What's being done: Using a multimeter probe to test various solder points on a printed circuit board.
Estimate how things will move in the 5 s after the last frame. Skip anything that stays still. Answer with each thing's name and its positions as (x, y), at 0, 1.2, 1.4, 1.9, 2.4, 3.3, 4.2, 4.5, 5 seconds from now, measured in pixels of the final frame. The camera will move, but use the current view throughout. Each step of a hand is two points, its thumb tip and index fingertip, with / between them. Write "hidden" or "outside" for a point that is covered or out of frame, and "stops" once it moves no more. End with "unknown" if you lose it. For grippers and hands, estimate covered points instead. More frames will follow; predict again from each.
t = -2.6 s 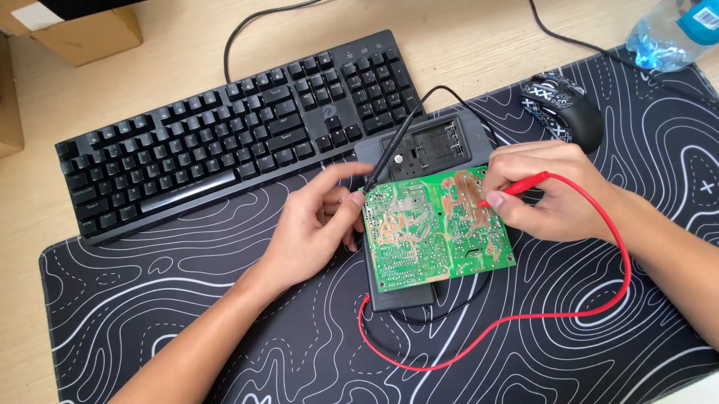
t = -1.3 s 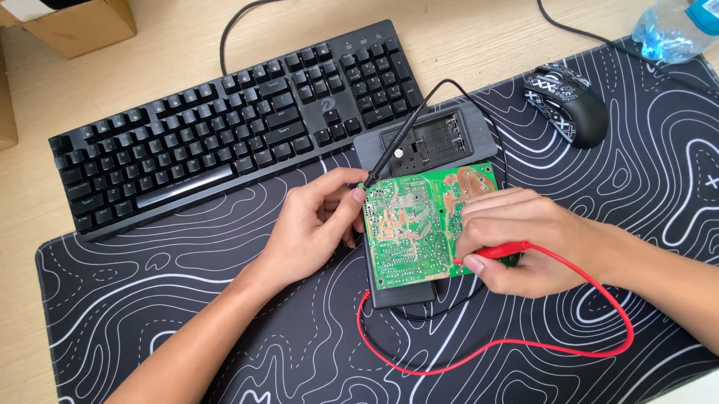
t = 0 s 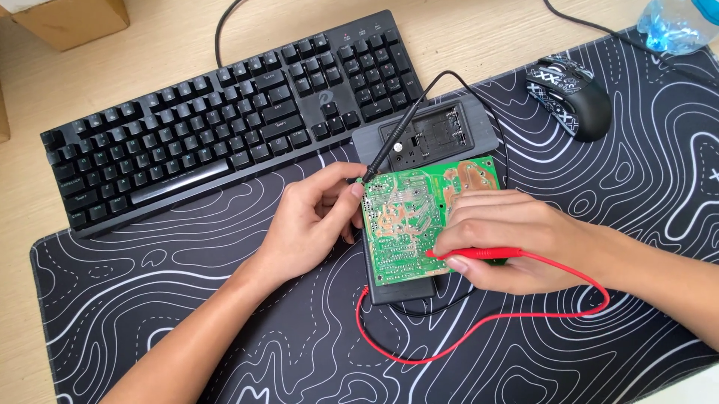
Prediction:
red multimeter probe: (476, 254) (467, 248) (466, 240) (466, 238) (469, 246) (467, 273) (466, 278) stops
right hand: (452, 262)/(439, 259) (443, 261)/(428, 248) (444, 252)/(423, 240) (443, 253)/(424, 238) (443, 255)/(430, 247) (438, 281)/(426, 275) (439, 287)/(426, 280) (439, 286)/(425, 279) (441, 289)/(431, 284)

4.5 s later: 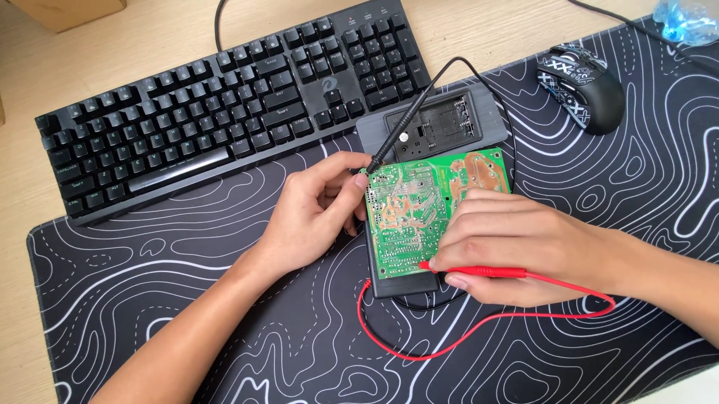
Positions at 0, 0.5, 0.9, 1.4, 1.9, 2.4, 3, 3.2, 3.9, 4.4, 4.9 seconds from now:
red multimeter probe: (475, 270) (478, 275) (479, 276) (485, 248) (492, 236) (501, 215) (497, 221) (497, 224) (500, 233) (493, 260) (495, 245)
right hand: (446, 280)/(431, 273) (448, 284)/(437, 278) (450, 283)/(438, 278) (457, 261)/(444, 258) (463, 245)/(451, 245) (470, 224)/(457, 221) (468, 230)/(456, 229) (466, 231)/(454, 232) (466, 235)/(456, 239) (463, 258)/(457, 271) (464, 249)/(454, 255)

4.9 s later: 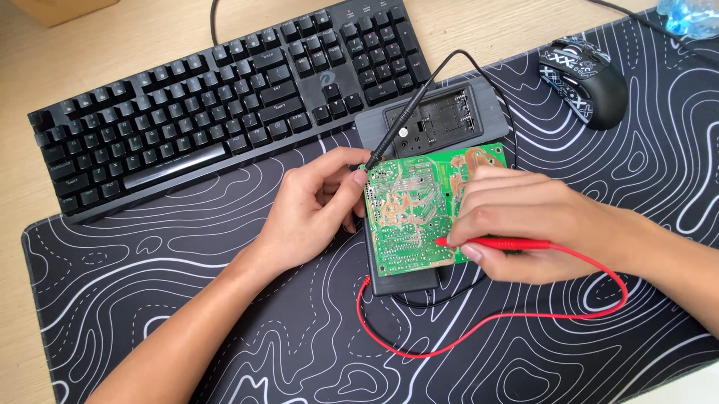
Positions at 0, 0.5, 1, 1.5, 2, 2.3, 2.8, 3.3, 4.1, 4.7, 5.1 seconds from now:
red multimeter probe: (495, 242) (502, 227) (510, 211) (516, 204) (528, 176) (533, 169) (539, 163) (550, 139) (554, 148) (541, 170) (541, 173)
right hand: (464, 247)/(454, 253) (467, 231)/(457, 236) (476, 214)/(470, 223) (481, 205)/(477, 213) (488, 179)/(489, 184) (494, 168)/(494, 176) (499, 159)/(502, 170) (513, 134)/(516, 144) (519, 142)/(520, 159) (503, 165)/(504, 180) (503, 166)/(504, 182)

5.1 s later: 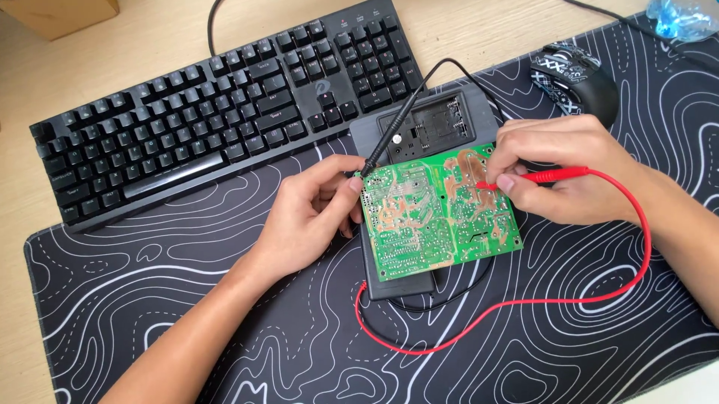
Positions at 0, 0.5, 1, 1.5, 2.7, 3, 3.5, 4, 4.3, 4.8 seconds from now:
red multimeter probe: (534, 177) (533, 189) (529, 202) (530, 203) (521, 220) (523, 219) (523, 220) (518, 232) (523, 221) (514, 241)
right hand: (496, 171)/(497, 186) (494, 182)/(493, 199) (488, 195)/(490, 213) (490, 197)/(490, 215) (481, 218)/(484, 230) (482, 217)/(487, 233) (482, 216)/(486, 233) (478, 226)/(484, 244) (483, 217)/(486, 232) (476, 235)/(480, 255)

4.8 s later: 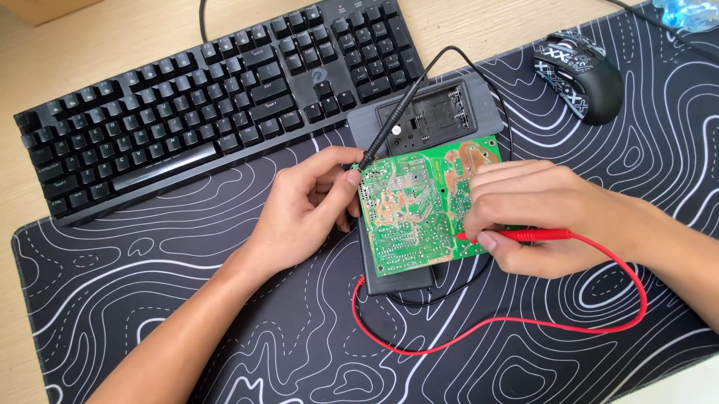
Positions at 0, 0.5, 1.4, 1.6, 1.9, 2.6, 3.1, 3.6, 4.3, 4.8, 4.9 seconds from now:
red multimeter probe: (516, 236) (511, 239) (511, 237) (511, 235) (509, 235) (508, 236) (505, 239) (509, 241) (504, 254) stops
right hand: (477, 229)/(481, 249) (471, 233)/(472, 252) (471, 234)/(475, 251) (472, 233)/(474, 248) (471, 235)/(471, 248) (471, 237)/(470, 250) (469, 238)/(465, 249) (469, 237)/(469, 253) (466, 253)/(468, 266) stops

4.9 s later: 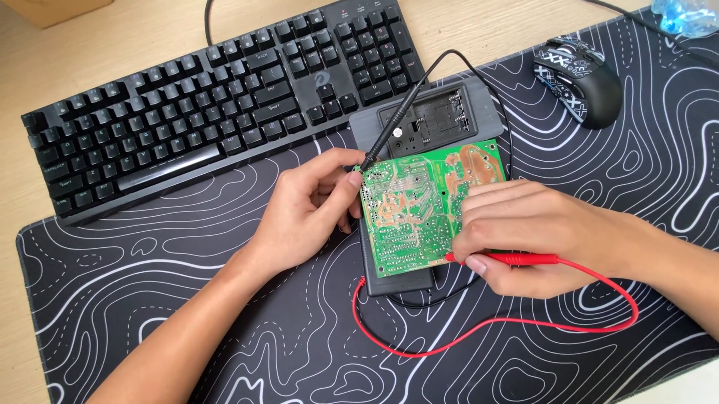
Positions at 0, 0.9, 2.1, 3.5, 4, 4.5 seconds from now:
red multimeter probe: (504, 258) (493, 256) (488, 250) (496, 234) (495, 247) (492, 260)
right hand: (468, 256)/(463, 271) (461, 255)/(446, 263) (458, 249)/(449, 258) (464, 232)/(450, 236) (463, 245)/(453, 255) (457, 257)/(447, 266)

